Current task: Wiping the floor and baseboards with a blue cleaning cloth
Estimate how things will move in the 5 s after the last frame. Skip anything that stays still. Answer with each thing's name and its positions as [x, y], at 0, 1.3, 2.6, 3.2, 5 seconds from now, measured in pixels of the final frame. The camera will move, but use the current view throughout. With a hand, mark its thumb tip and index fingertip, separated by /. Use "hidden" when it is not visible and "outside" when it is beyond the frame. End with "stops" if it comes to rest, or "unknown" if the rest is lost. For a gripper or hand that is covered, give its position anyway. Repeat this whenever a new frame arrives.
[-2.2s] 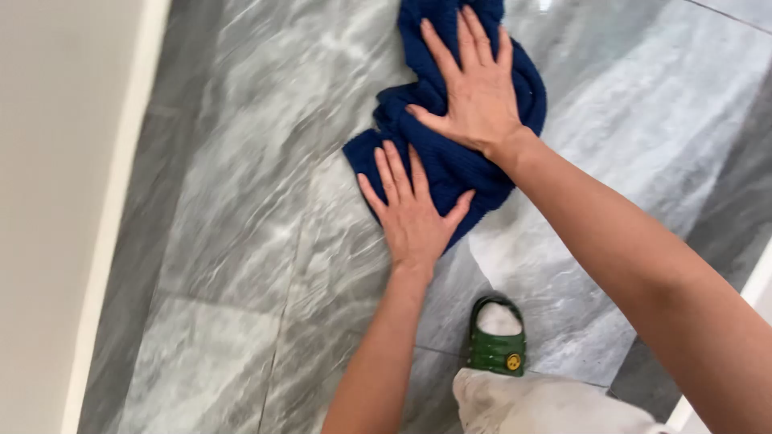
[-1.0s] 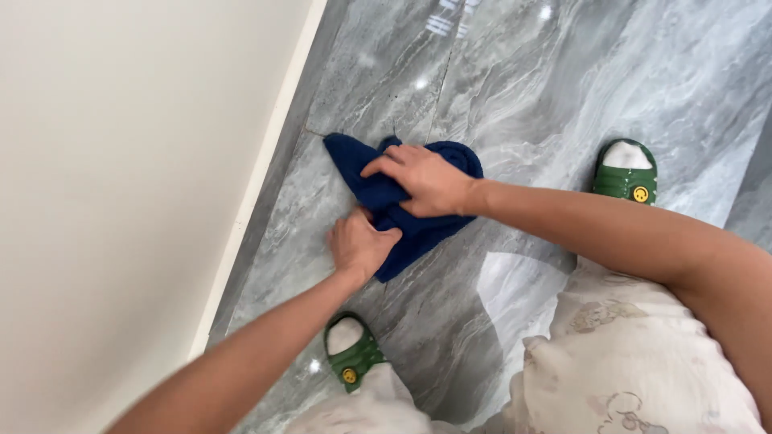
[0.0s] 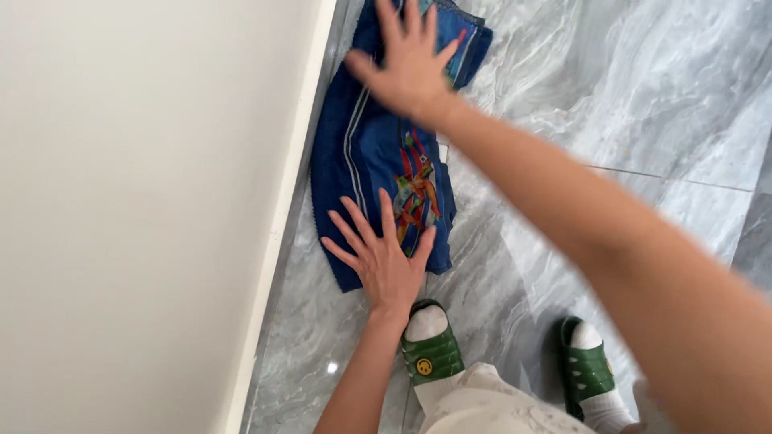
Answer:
blue cleaning cloth: [388, 140] [711, 168] [700, 154] [698, 231] [440, 203]
left hand: [432, 228]/[381, 190] [685, 241]/[693, 188] [704, 211]/[694, 168] [689, 307]/[680, 260] [476, 252]/[445, 212]
right hand: [355, 60]/outside [725, 125]/outside unknown

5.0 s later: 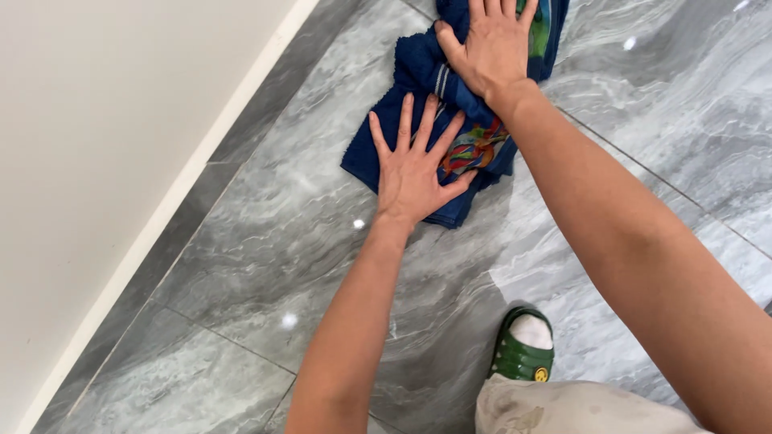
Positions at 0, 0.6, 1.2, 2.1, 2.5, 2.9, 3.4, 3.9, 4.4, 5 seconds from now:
blue cleaning cloth: [456, 101] [313, 189] [211, 318] [345, 285] [499, 282] [595, 317] outside outside [550, 399] [435, 420]
left hand: [470, 175]/[457, 113] [311, 255]/[307, 203] [223, 378]/[214, 339] [383, 364]/[360, 309] [505, 364]/[503, 296] [576, 377]/[588, 323] outside outside outside/[530, 416] outside/[406, 420]

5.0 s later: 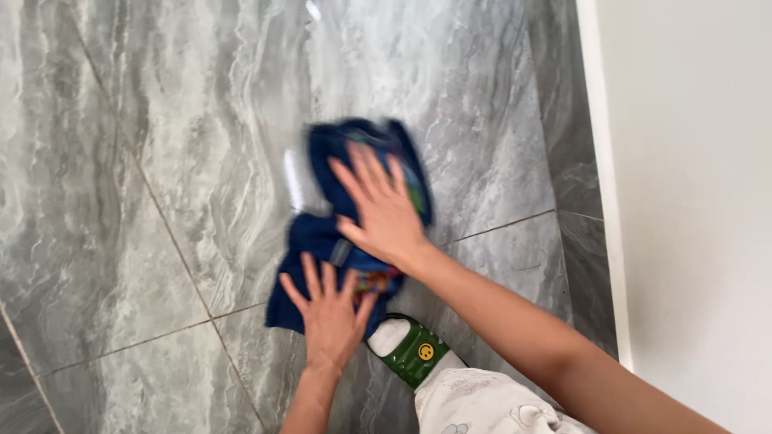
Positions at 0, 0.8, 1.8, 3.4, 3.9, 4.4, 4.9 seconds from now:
blue cleaning cloth: [352, 236] [383, 113] [402, 30] [13, 212] [119, 426] [98, 372] [177, 162]
left hand: [371, 292]/[351, 267] [416, 185]/[381, 146] [448, 106]/[403, 59] [81, 253]/[11, 225] outside [170, 391]/[128, 393] [205, 214]/[149, 181]
right hand: [341, 221]/[340, 158] [363, 47]/outside outside unknown

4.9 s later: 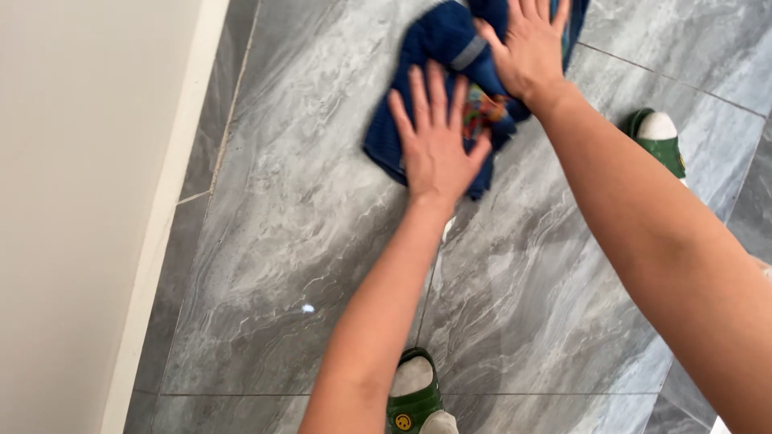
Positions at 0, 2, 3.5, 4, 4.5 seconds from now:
blue cleaning cloth: [473, 75] [703, 176] [598, 180] [525, 195] [665, 175]
left hand: [487, 135]/[460, 77] [683, 229]/[706, 185] [600, 239]/[615, 198] [537, 259]/[520, 227] [662, 241]/[661, 194]

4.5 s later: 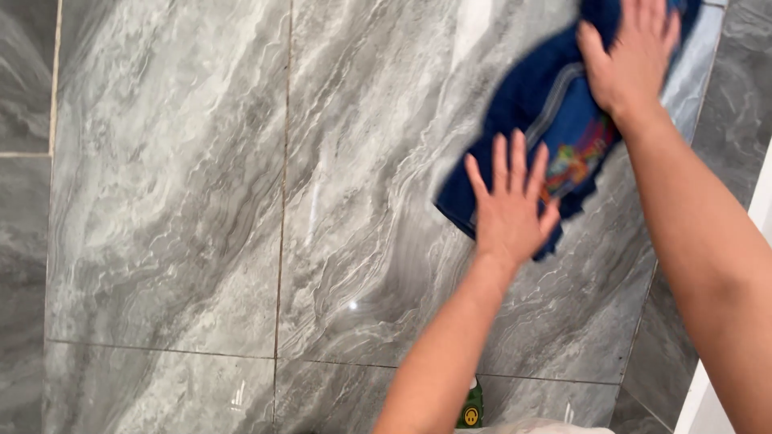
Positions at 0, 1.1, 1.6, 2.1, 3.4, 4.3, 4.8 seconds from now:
blue cleaning cloth: [557, 121] [165, 32] [117, 45] [102, 202] [365, 240] [218, 252] [487, 209]
left hand: [558, 202]/[541, 143] [191, 113]/[153, 60] [167, 114]/[117, 55] [140, 266]/[90, 224] [356, 307]/[336, 251] [278, 307]/[219, 284] [501, 307]/[489, 243]
right hand: [583, 35]/outside outside unknown

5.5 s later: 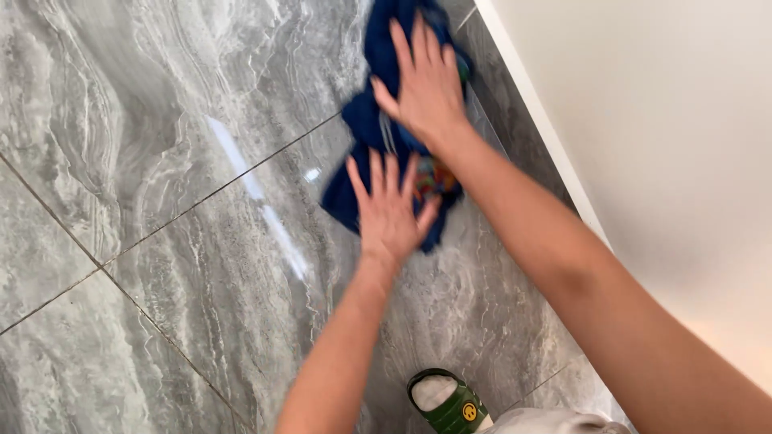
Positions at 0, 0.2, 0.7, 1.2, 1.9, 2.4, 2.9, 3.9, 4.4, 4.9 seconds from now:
blue cleaning cloth: [401, 130] [462, 234] [432, 169] [396, 110] [400, 115] outside [297, 116] [291, 105] [343, 91] [488, 301]
left hand: [439, 200]/[414, 155] [490, 298]/[469, 259] [474, 241]/[443, 195] [452, 173]/[412, 121] [450, 192]/[415, 138] [415, 54]/outside [376, 182]/[315, 140] [370, 164]/[303, 128] [374, 143]/[326, 92] [483, 344]/[473, 295]
right hand: [376, 83]/[401, 27] [445, 195]/[469, 143] [392, 127]/[432, 62] [358, 63]/outside [354, 64]/outside unknown

